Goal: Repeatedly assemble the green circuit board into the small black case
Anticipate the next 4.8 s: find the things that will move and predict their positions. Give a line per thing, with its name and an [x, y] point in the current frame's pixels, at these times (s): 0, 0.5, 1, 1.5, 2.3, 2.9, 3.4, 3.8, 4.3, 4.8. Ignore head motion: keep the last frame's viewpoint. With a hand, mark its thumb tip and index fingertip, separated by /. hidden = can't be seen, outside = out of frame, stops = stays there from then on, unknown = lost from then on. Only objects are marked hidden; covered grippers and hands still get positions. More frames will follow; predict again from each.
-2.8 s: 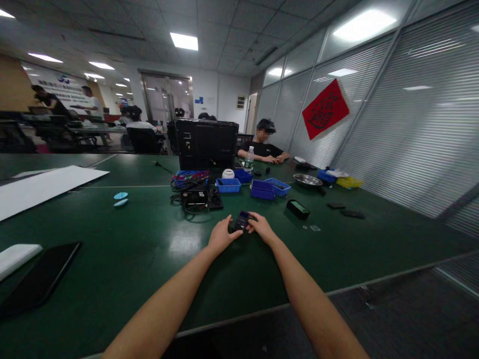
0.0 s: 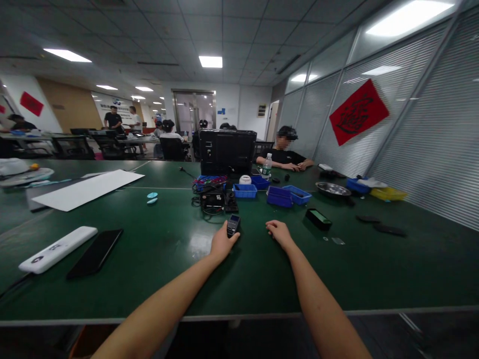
small black case: [233, 225] [256, 224] [264, 221] [267, 221] [271, 220] [267, 219] [281, 210] [252, 222] [253, 225] [253, 229]
left hand: [238, 234]/[227, 221] [248, 229]/[253, 228] [243, 233]/[245, 226] [241, 233]/[244, 227] [238, 233]/[242, 229] [240, 235]/[243, 230] [240, 235]/[243, 230] [246, 236]/[245, 225] [256, 236]/[254, 237] [259, 238]/[261, 237]
right hand: [268, 226]/[265, 225] [257, 222]/[260, 215] [264, 227]/[272, 215] [267, 228]/[274, 220] [274, 221]/[277, 221] [266, 227]/[273, 225] [279, 216]/[287, 214] [261, 221]/[257, 226] [263, 225]/[261, 236] [281, 218]/[278, 219]

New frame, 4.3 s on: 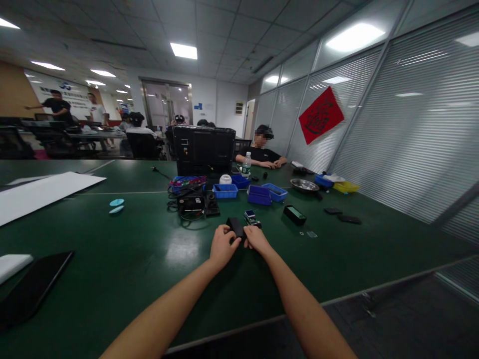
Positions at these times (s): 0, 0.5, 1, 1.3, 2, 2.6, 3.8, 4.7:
small black case: [236, 227] [236, 233] [238, 232] [237, 233] [239, 235] [242, 238] [239, 234] [250, 223]
green circuit board: [252, 217] [252, 217] [252, 218] [253, 222] [251, 222] [247, 224] [239, 228] [250, 218]
left hand: [239, 240]/[237, 240] [242, 241]/[244, 240] [241, 245]/[242, 238] [240, 245]/[241, 242] [239, 243]/[228, 221] [239, 246]/[235, 225] [233, 241]/[227, 220] [229, 236]/[227, 223]
right hand: [245, 227]/[243, 237] [262, 218]/[259, 219] [254, 224]/[256, 219] [260, 219]/[259, 223] [258, 219]/[258, 219] [251, 230]/[251, 220] [246, 233]/[243, 223] [255, 220]/[258, 222]

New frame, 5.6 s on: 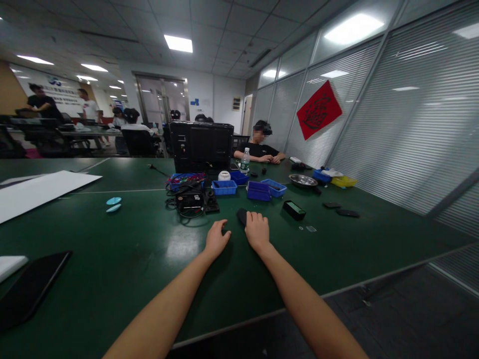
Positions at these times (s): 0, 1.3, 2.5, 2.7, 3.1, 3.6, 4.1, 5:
small black case: [244, 217] [227, 225] [171, 227] [153, 228] [115, 232] [115, 231] [156, 228] [223, 220]
left hand: [228, 232]/[228, 221] [230, 233]/[221, 216] [174, 234]/[165, 222] [157, 235]/[146, 225] [121, 238]/[106, 229] [119, 233]/[105, 230] [158, 232]/[147, 224] [223, 225]/[218, 217]
right hand: [248, 222]/[247, 213] [241, 225]/[238, 226] [245, 223]/[242, 225] [245, 224]/[243, 225] [245, 224]/[242, 225] [244, 224]/[241, 225] [243, 225]/[240, 225] [244, 214]/[240, 216]

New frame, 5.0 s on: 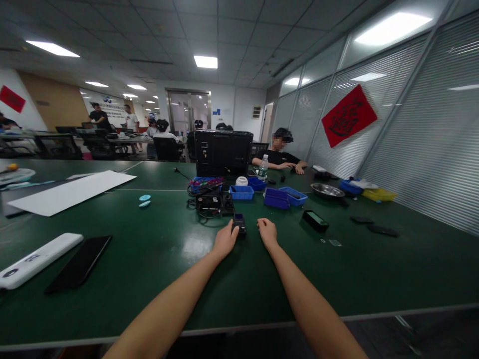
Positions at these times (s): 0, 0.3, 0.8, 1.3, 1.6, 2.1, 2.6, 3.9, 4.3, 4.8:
small black case: [239, 223] [239, 224] [263, 218] [265, 219] [267, 218] [271, 209] [247, 223] [247, 239] stops
left hand: [238, 228]/[234, 220] [229, 233]/[235, 223] [229, 234]/[233, 223] [232, 234]/[234, 225] [232, 233]/[236, 226] [233, 234]/[236, 226] [236, 232]/[234, 218] [233, 233]/[237, 227] [234, 229]/[237, 230] [243, 248]/[240, 223]
right hand: [260, 219]/[256, 221] [234, 231]/[242, 215] [262, 226]/[271, 216] [264, 224]/[272, 224] [263, 224]/[274, 221] [274, 211]/[274, 211] [258, 222]/[255, 223] [268, 219]/[268, 223] [267, 222]/[270, 220] [267, 225]/[270, 218]

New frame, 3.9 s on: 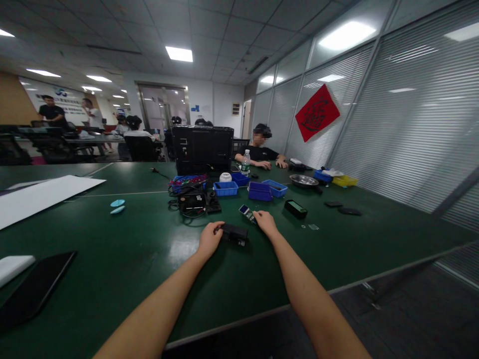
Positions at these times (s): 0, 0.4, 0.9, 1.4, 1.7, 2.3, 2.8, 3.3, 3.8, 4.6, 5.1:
small black case: [234, 234] [232, 232] [234, 234] [232, 233] [232, 232] [231, 230] [233, 228] [257, 214] [258, 214] [230, 219] [233, 217]
green circuit board: [248, 213] [250, 211] [252, 214] [255, 214] [252, 216] [233, 217] [231, 224] [257, 210] [258, 209] [230, 216] hidden
left hand: [220, 230]/[224, 224] [220, 226]/[224, 227] [231, 243]/[226, 219] [223, 239]/[222, 216] [223, 237]/[221, 216] [224, 236]/[219, 215] [223, 235]/[219, 215] [222, 233]/[218, 217] [222, 233]/[220, 219] [227, 240]/[232, 227] [222, 233]/[225, 224]
right hand: [254, 212]/[254, 216] [253, 215]/[256, 213] [253, 217]/[256, 211] [256, 218]/[262, 212] [255, 221]/[258, 213] [241, 224]/[237, 215] [238, 228]/[236, 214] [255, 215]/[263, 211] [262, 213]/[264, 212] [232, 224]/[238, 219] [234, 226]/[238, 214]

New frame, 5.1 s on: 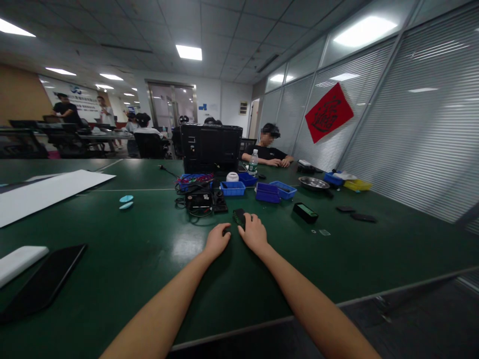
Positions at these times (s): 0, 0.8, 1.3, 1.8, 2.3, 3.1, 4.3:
small black case: [240, 218] [233, 224] [221, 221] [198, 226] [148, 225] [137, 223] [220, 223]
left hand: [228, 234]/[231, 225] [230, 226]/[220, 216] [222, 234]/[213, 216] [198, 238]/[184, 221] [152, 232]/[132, 221] [144, 224]/[120, 222] [219, 230]/[217, 219]
right hand: [241, 227]/[245, 215] [243, 223]/[240, 216] [249, 222]/[245, 216] [250, 222]/[246, 217] [249, 222]/[245, 219] stops

